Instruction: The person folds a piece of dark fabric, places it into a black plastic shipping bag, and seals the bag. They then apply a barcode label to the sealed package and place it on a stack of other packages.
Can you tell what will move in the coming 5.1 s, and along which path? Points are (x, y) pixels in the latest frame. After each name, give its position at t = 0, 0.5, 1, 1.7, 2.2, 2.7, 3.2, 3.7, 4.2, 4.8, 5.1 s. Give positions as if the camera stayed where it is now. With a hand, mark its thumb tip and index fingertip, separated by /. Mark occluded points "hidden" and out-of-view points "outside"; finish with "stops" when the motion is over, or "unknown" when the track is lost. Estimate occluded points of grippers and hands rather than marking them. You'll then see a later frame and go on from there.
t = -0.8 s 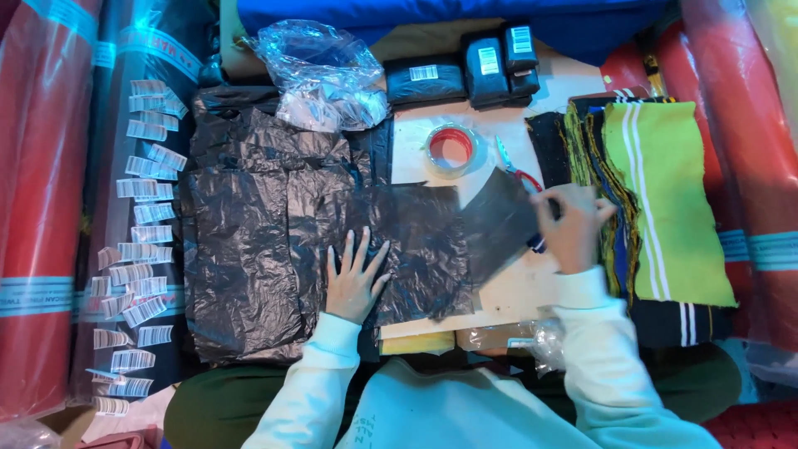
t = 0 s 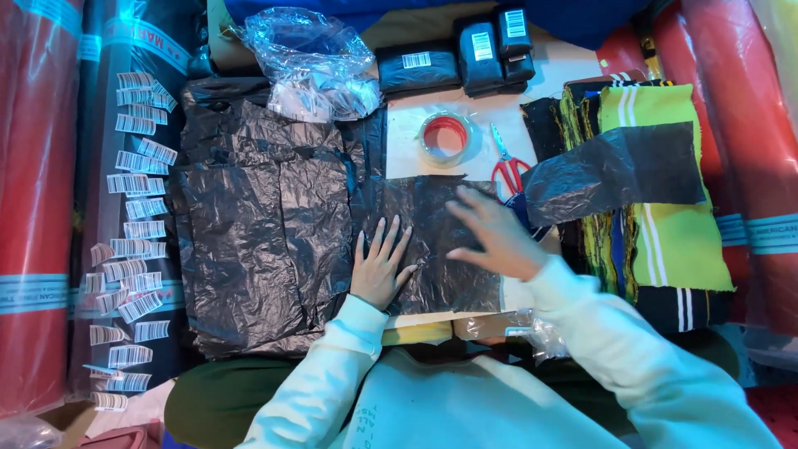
wide black plastic sheet: (430, 246) (430, 246) (430, 246) (430, 246) (430, 246) (430, 246) (430, 246) (430, 243) (414, 243) (267, 231) (273, 236)
left hand: (415, 264)/(411, 230) (409, 265)/(406, 229) (409, 262)/(401, 227) (421, 283)/(420, 265) (421, 282)/(420, 266) (421, 291)/(418, 268) (416, 293)/(414, 274) (372, 268)/(370, 262) (394, 270)/(370, 230) (253, 262)/(228, 230) (289, 250)/(260, 224)
right hand: (450, 253)/(447, 207) (440, 271)/(435, 207) (437, 271)/(432, 208) (434, 269)/(426, 217) (432, 269)/(426, 216) (457, 165)/(461, 156) (522, 173)/(527, 167) (444, 268)/(454, 268) (411, 292)/(417, 285) (524, 213)/(533, 199) (517, 214)/(517, 205)

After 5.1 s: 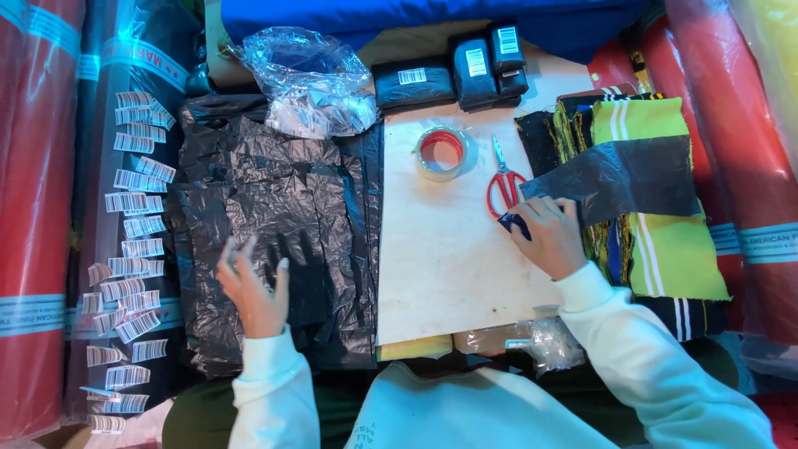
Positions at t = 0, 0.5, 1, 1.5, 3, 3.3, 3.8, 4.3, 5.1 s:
narrow black plastic strip: (608, 181) (603, 194) (438, 245) (407, 240) (438, 249) (438, 249) (439, 254) stops
folded navy fabric with white stripes: (516, 224) (516, 224) (516, 224) (521, 228) (444, 241) (442, 240) (441, 244) (439, 247) (446, 250)
left hand: (284, 263)/(255, 237) (337, 276)/(328, 256) (412, 258)/(380, 274) (370, 258)/(344, 231) (428, 251)/(423, 248) (428, 248)/(419, 247) (426, 241)/(425, 218) (423, 239)/(422, 239) (423, 257)/(439, 242)
right hand: (511, 223)/(511, 214) (568, 219)/(551, 203) (409, 321)/(405, 292) (521, 232)/(534, 215) (443, 239)/(444, 228) (451, 235)/(449, 232) (448, 237)/(446, 219) (451, 237)/(450, 237) (465, 255)/(456, 239)

